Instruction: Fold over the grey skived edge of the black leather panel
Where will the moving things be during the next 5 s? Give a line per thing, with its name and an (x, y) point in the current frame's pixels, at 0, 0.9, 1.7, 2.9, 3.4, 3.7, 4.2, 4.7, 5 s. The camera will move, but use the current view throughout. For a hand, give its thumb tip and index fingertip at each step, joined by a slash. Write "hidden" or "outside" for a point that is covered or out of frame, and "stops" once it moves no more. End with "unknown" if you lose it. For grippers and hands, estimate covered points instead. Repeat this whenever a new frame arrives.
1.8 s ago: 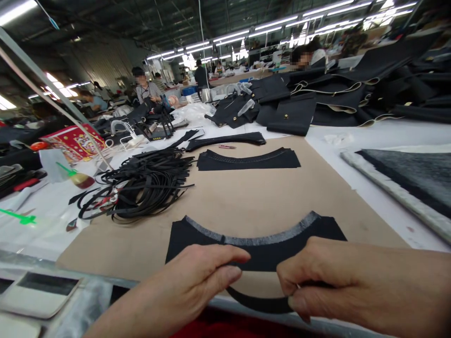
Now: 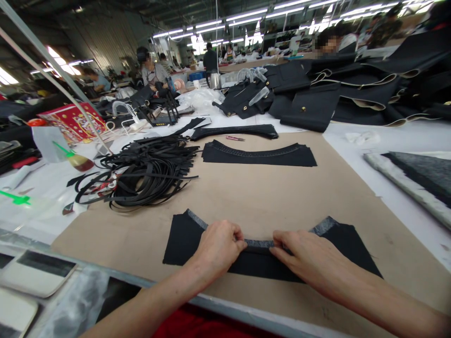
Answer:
thin black strip: (259, 251) (259, 249) (261, 249) (270, 249) (272, 248) (278, 248) stops
left hand: (243, 244)/(244, 249) (244, 245)/(242, 248) (239, 238)/(243, 234) (253, 268)/(285, 252) (258, 267)/(287, 251) (267, 265)/(286, 255) (295, 270)/(303, 249) (297, 269)/(304, 249) (299, 270)/(304, 249)
right hand: (277, 245)/(283, 258) (277, 245)/(283, 256) (279, 247)/(287, 249) (311, 243)/(313, 247) (304, 244)/(314, 241) (328, 239)/(330, 236) (338, 237)/(335, 236) (335, 233)/(328, 222) (339, 230)/(329, 217)

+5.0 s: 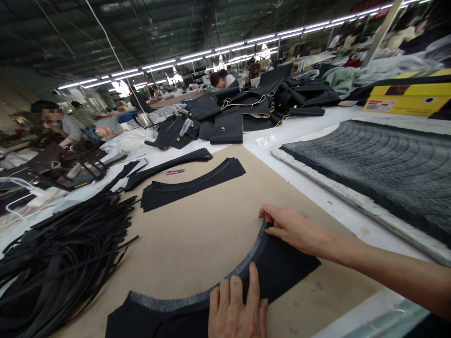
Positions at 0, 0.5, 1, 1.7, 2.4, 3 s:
thin black strip: (233, 281) (228, 285) (210, 302) (187, 316) (190, 308) (178, 318)
left hand: (258, 293)/(253, 267) (258, 293)/(251, 267) (236, 310)/(234, 290) (147, 320)/(150, 313) (149, 316)/(150, 313) (151, 315)/(147, 309)
right hand: (271, 229)/(261, 220) (268, 230)/(269, 231) (236, 281)/(234, 283) (230, 305)/(199, 311) (230, 309)/(198, 313) (212, 319)/(177, 316)

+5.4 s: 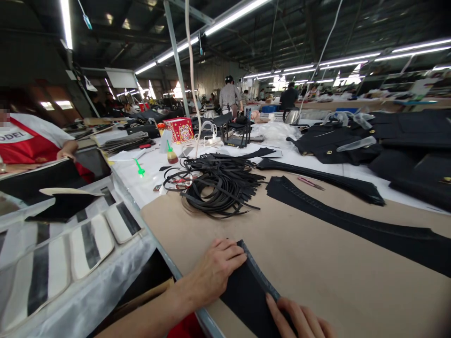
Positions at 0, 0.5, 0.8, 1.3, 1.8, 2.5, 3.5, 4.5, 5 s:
black leather panel with grey skived edge: (257, 310) (257, 310) (257, 310) (250, 302) (244, 302) (240, 300) (239, 299) (235, 292) (232, 293)
left hand: (235, 264)/(251, 260) (235, 265)/(248, 259) (236, 252)/(245, 252) (241, 258)/(254, 250) (242, 255)/(247, 256) (238, 252)/(244, 261) (228, 263)/(240, 258) (222, 263)/(238, 258) (223, 265)/(237, 259)

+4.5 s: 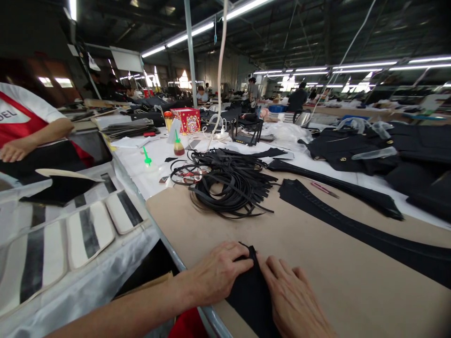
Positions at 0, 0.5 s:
right hand: (283, 284)/(257, 259) (268, 278)/(254, 261)

